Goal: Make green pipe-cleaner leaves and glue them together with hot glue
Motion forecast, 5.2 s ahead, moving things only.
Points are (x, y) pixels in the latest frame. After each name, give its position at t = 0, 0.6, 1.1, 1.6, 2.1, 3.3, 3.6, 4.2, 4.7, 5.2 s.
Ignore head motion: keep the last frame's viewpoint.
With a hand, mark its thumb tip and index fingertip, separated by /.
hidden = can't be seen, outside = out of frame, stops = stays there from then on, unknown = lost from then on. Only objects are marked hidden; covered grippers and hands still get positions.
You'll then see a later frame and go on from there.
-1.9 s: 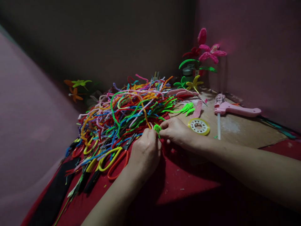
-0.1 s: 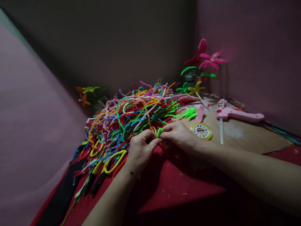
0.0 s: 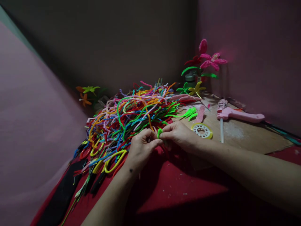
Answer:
left hand: (163, 141)/(157, 142) (162, 138)/(159, 130) (161, 140)/(159, 132) (162, 135)/(161, 142) (160, 133)/(159, 141) (158, 137)/(158, 136) (158, 137)/(158, 136) (159, 136)/(159, 136) (161, 135)/(161, 135) (162, 136)/(161, 140)
right hand: (160, 138)/(162, 142) (162, 132)/(166, 133) (162, 132)/(165, 133) (162, 130)/(167, 136) (160, 128)/(165, 135) (161, 131)/(163, 132) (162, 131)/(163, 132) (162, 133)/(164, 136) (160, 127)/(160, 127) (161, 127)/(163, 127)

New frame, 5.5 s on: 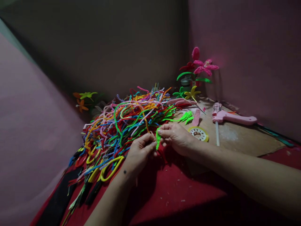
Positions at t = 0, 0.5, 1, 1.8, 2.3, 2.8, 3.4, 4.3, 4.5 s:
green pipe-cleaner leaf: (158, 137) (157, 134) (153, 135) (152, 144) (153, 149) (154, 151) (155, 150) (151, 146) (153, 144)
left hand: (160, 142)/(159, 146) (161, 140)/(158, 147) (156, 141)/(153, 138) (153, 139)/(152, 144) (151, 147)/(151, 152) (150, 152)/(152, 155) (152, 152)/(154, 154) (150, 138)/(150, 144) (152, 139)/(152, 144)
right hand: (156, 133)/(160, 134) (156, 133)/(159, 133) (153, 140)/(157, 141) (154, 148)/(158, 151) (154, 152)/(157, 154) (159, 152)/(160, 155) (160, 153)/(161, 155) (153, 148)/(157, 152) (154, 148)/(157, 152)

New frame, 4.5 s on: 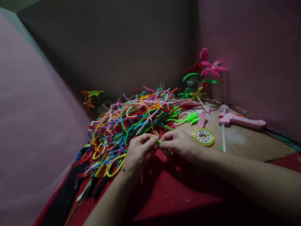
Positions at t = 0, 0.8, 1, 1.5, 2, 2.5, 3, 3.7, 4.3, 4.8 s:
green pipe-cleaner leaf: (159, 143) (154, 138) (157, 139) (159, 143) (162, 131) (161, 133) (161, 132) (160, 132) (161, 133) (163, 131)
left hand: (158, 137)/(158, 143) (160, 138)/(158, 144) (161, 140)/(158, 146) (158, 136)/(157, 144) (163, 140)/(162, 142) (165, 140)/(162, 141) (160, 139)/(162, 142) (165, 140)/(167, 148) (161, 144)/(161, 150) (164, 142)/(164, 146)
right hand: (160, 147)/(163, 151) (161, 145)/(162, 148) (162, 148)/(163, 150) (160, 148)/(164, 152) (161, 135)/(166, 139) (160, 139)/(166, 142) (162, 138)/(165, 141) (163, 137)/(165, 141) (160, 139)/(165, 143) (161, 136)/(166, 141)

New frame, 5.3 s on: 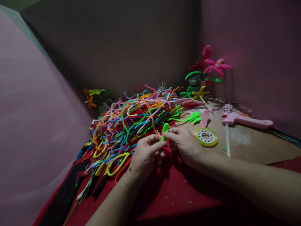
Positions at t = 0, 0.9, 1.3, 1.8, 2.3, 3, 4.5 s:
green pipe-cleaner leaf: (165, 130) (164, 130) (164, 130) (165, 130) (166, 131) (164, 134) (157, 135)
left hand: (167, 142)/(166, 142) (165, 139)/(165, 143) (164, 139)/(164, 142) (163, 140)/(164, 145) (165, 139)/(164, 145) (157, 132)/(161, 143) (159, 136)/(159, 142)
right hand: (163, 133)/(168, 139) (161, 133)/(166, 138) (161, 133)/(165, 139) (161, 134)/(166, 140) (163, 131)/(165, 136) (165, 126)/(165, 132) (159, 145)/(163, 150)

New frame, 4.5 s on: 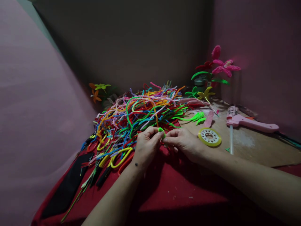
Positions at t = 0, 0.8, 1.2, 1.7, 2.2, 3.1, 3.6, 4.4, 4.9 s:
green pipe-cleaner leaf: (161, 131) (164, 131) (167, 118) (194, 127) stops
left hand: (164, 133)/(164, 138) (167, 134)/(168, 136) (174, 120)/(171, 123) (195, 117)/(194, 119) (170, 110)/(168, 120) (162, 131)/(164, 132) (160, 134)/(161, 134) (160, 132)/(162, 131) (190, 116)/(190, 117)
right hand: (164, 141)/(168, 146) (166, 140)/(170, 144) (159, 154)/(172, 163) (162, 157)/(177, 161) (168, 137)/(179, 151) (160, 156)/(159, 159) (159, 164)/(159, 162) (175, 133)/(176, 137) (217, 99)/(209, 102)

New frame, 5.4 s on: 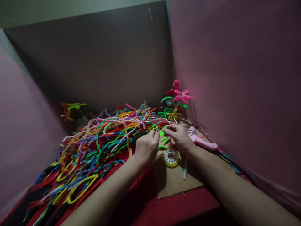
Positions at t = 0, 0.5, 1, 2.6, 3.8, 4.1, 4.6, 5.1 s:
green pipe-cleaner leaf: (163, 132) (161, 141) (155, 147) (136, 142) (138, 146) stops
pink hot glue gun: (199, 140) (199, 140) (199, 140) hidden (158, 144) stops
left hand: (155, 139)/(157, 139) (155, 147)/(155, 144) (153, 151)/(150, 154) (133, 146)/(131, 147) (135, 146)/(131, 152) stops
right hand: (164, 129)/(164, 130) (161, 135)/(160, 137) (168, 134)/(163, 128) unknown

